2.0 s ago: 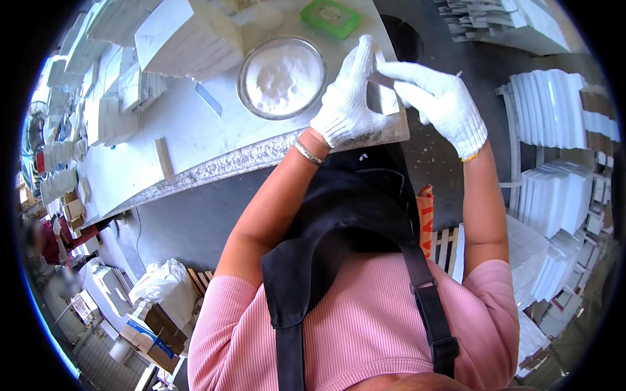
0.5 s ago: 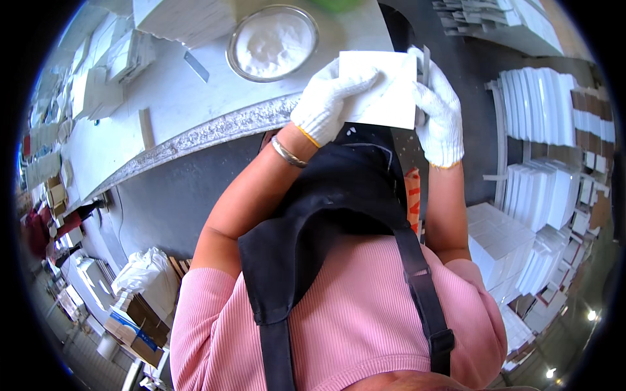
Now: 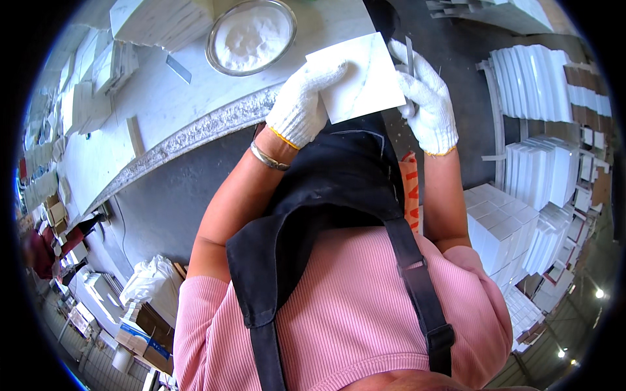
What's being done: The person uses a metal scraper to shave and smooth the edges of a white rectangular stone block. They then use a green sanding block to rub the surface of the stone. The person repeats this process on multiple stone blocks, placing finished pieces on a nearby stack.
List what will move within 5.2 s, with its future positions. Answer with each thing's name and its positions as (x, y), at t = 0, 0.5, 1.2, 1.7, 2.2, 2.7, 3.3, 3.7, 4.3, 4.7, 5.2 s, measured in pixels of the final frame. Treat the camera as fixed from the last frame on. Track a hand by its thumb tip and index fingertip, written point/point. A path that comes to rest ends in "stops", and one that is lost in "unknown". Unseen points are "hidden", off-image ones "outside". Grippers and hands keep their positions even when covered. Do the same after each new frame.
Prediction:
white square marble tile: (356, 77) (351, 73) (368, 88) (365, 65) (352, 81) (342, 79) (253, 89) (236, 106) (360, 50) (358, 39) (362, 38)
metal scraper blade: (410, 58) (415, 88) (421, 56) (421, 68) (401, 75) (409, 86) (285, 34) stops
green sanding block: outside outside outside outside outside outside outside outside (392, 2) (405, 51) (404, 42)
left hand: (336, 67)/(346, 60) (329, 63)/(339, 56) (325, 54)/(350, 57) (315, 50)/(346, 47) (333, 74)/(343, 61) (321, 73)/(329, 61) (228, 95)/(235, 78) (216, 113)/(220, 96) (349, 52)/(351, 41) (355, 50)/(315, 15) (371, 63)/(356, 16)
right hand: (400, 76)/(394, 53) (402, 103)/(400, 74) (408, 69)/(404, 50) (405, 82)/(403, 60) (392, 92)/(387, 68) (406, 101)/(401, 77) (303, 35)/(296, 21) (295, 12)/outside (397, 6)/outside (420, 54)/(409, 37) (416, 49)/(409, 27)

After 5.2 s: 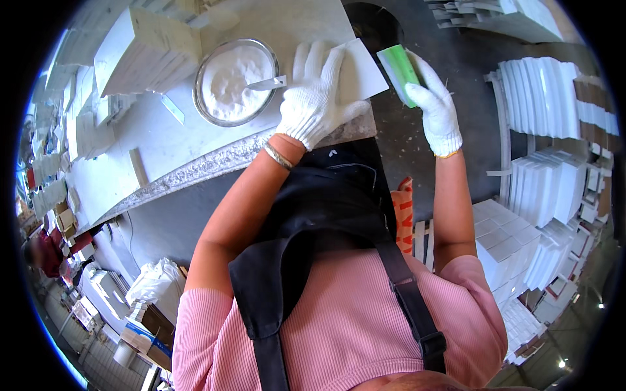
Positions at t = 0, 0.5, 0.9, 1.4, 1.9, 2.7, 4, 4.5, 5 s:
green sanding block: (399, 74) (388, 72) (385, 65) (393, 66) (395, 78) (386, 81) (374, 64) (376, 44) (382, 52)
left hand: (362, 101)/(345, 51) (358, 101)/(345, 53) (357, 102)/(344, 52) (358, 102)/(346, 52) (360, 101)/(346, 50) (358, 102)/(345, 52) (355, 112)/(355, 64) stops
right hand: (410, 86)/(406, 57) (390, 92)/(394, 57) (385, 87)/(392, 53) (400, 75)/(398, 51) (398, 85)/(396, 59) (385, 99)/(395, 63) (376, 72)/(387, 44) (379, 61)/(386, 38) (388, 56)/(390, 40)

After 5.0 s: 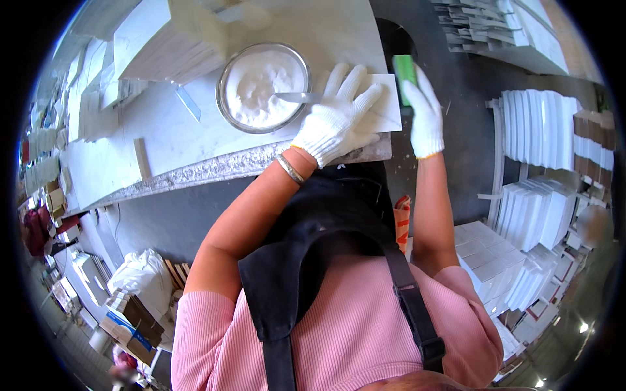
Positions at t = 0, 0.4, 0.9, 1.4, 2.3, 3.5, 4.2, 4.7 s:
white square marble tile: (370, 103) (369, 103) (369, 100) (367, 98) (403, 150) (356, 174) (349, 156) (216, 172)
green sanding block: (405, 77) (400, 68) (394, 31) (303, 29) stops
left hand: (372, 132)/(380, 86) (371, 130)/(379, 86) (372, 130)/(380, 85) (372, 131)/(375, 79) (396, 161)/(396, 140) (367, 157)/(406, 177) (372, 157)/(377, 186) (189, 154)/(202, 142)
right hand: (411, 83)/(413, 65) (397, 82)/(409, 60) (401, 41)/(403, 24) (380, 98)/(389, 97) (428, 142)/(437, 127) (420, 137)/(404, 114) (377, 150)/(369, 121) (389, 129)/(385, 108)

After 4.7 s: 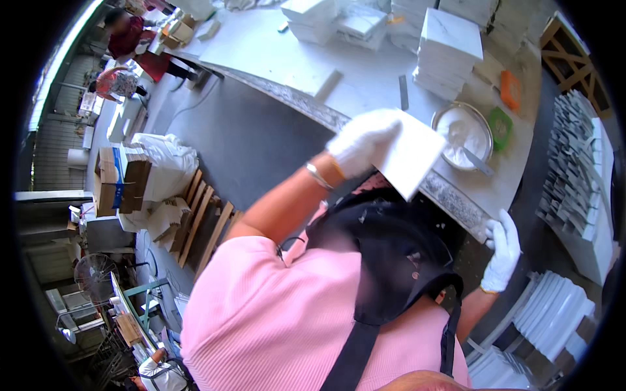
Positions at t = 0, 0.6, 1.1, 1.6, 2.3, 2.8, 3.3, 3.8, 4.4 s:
white square marble tile: (406, 153) (304, 84) (308, 77) stops
white marble tile with dark vein: (452, 34) (452, 34) (452, 34) (452, 34) (454, 32) (502, 199) (486, 209) (470, 213) (466, 224)
left hand: (398, 125)/(407, 127) (283, 69)/(291, 69) (298, 57)/(298, 59) (320, 48)/(311, 36) (445, 54)/(450, 1) (476, 219)/(519, 166) (452, 177)/(457, 167) (455, 176)/(465, 196) (453, 218)/(457, 219)
right hand: (499, 224)/(501, 211) (484, 213)/(485, 202) (486, 211)/(487, 202) (481, 211)/(482, 202) (479, 207)/(479, 199) (515, 222)/(501, 202) (505, 230)/(496, 212) (492, 231)/(484, 216) (496, 224)/(491, 213)

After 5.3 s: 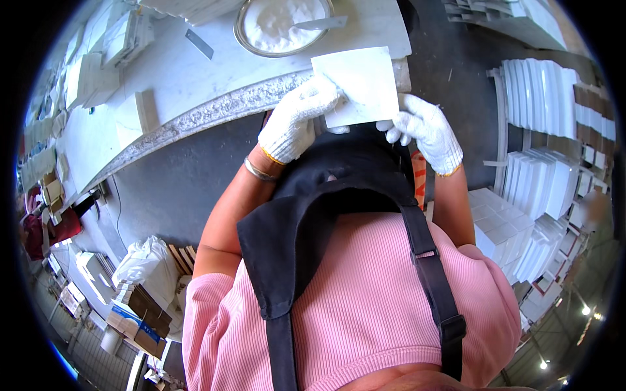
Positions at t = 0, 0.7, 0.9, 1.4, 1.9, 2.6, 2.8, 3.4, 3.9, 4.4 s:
white marble tile with dark vein: (357, 87) (365, 103) (367, 110) (375, 88) (365, 92) (320, 68) (307, 66) (299, 65) (294, 69) (292, 68)
metal scraper blade: (321, 23) (321, 23) (321, 23) (321, 23) (321, 23) (321, 23) (321, 23) (310, 15) (291, 13) (286, 8)
left hand: (330, 95)/(339, 86) (342, 103)/(350, 98) (349, 99)/(359, 92) (348, 99)/(357, 86) (345, 95)/(353, 79) (299, 81)/(303, 56) (282, 75)/(288, 53) (275, 72)/(283, 56) (271, 73)/(280, 61) (270, 73)/(279, 58)
right hand: (394, 112)/(384, 111) (413, 67)/(396, 57) (384, 91)/(373, 77) (401, 90)/(393, 78) (393, 84)/(384, 73) (350, 47)/(347, 41) (364, 11)/(368, 3) (347, 14)/(340, 5) (317, 8)/(311, 7) (324, 3)/(316, 1)

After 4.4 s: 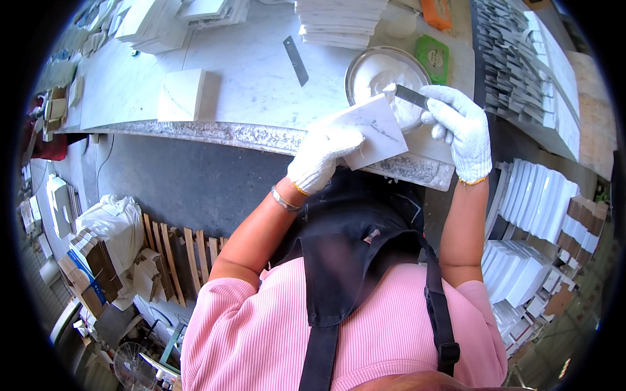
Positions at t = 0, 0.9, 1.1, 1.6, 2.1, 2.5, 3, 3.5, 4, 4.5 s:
small translucent glue bottle: (399, 22) (399, 22) (399, 22) (399, 22) (399, 22) (407, 23) (434, 108) (425, 115) stops
right hand: (434, 102)/(424, 91) (432, 106)/(424, 93) (429, 108)/(424, 94) (429, 103)/(424, 90) (431, 59)/(441, 45) (405, 30)/(414, 20) (429, 121)/(428, 98) (425, 126)/(422, 108) stops

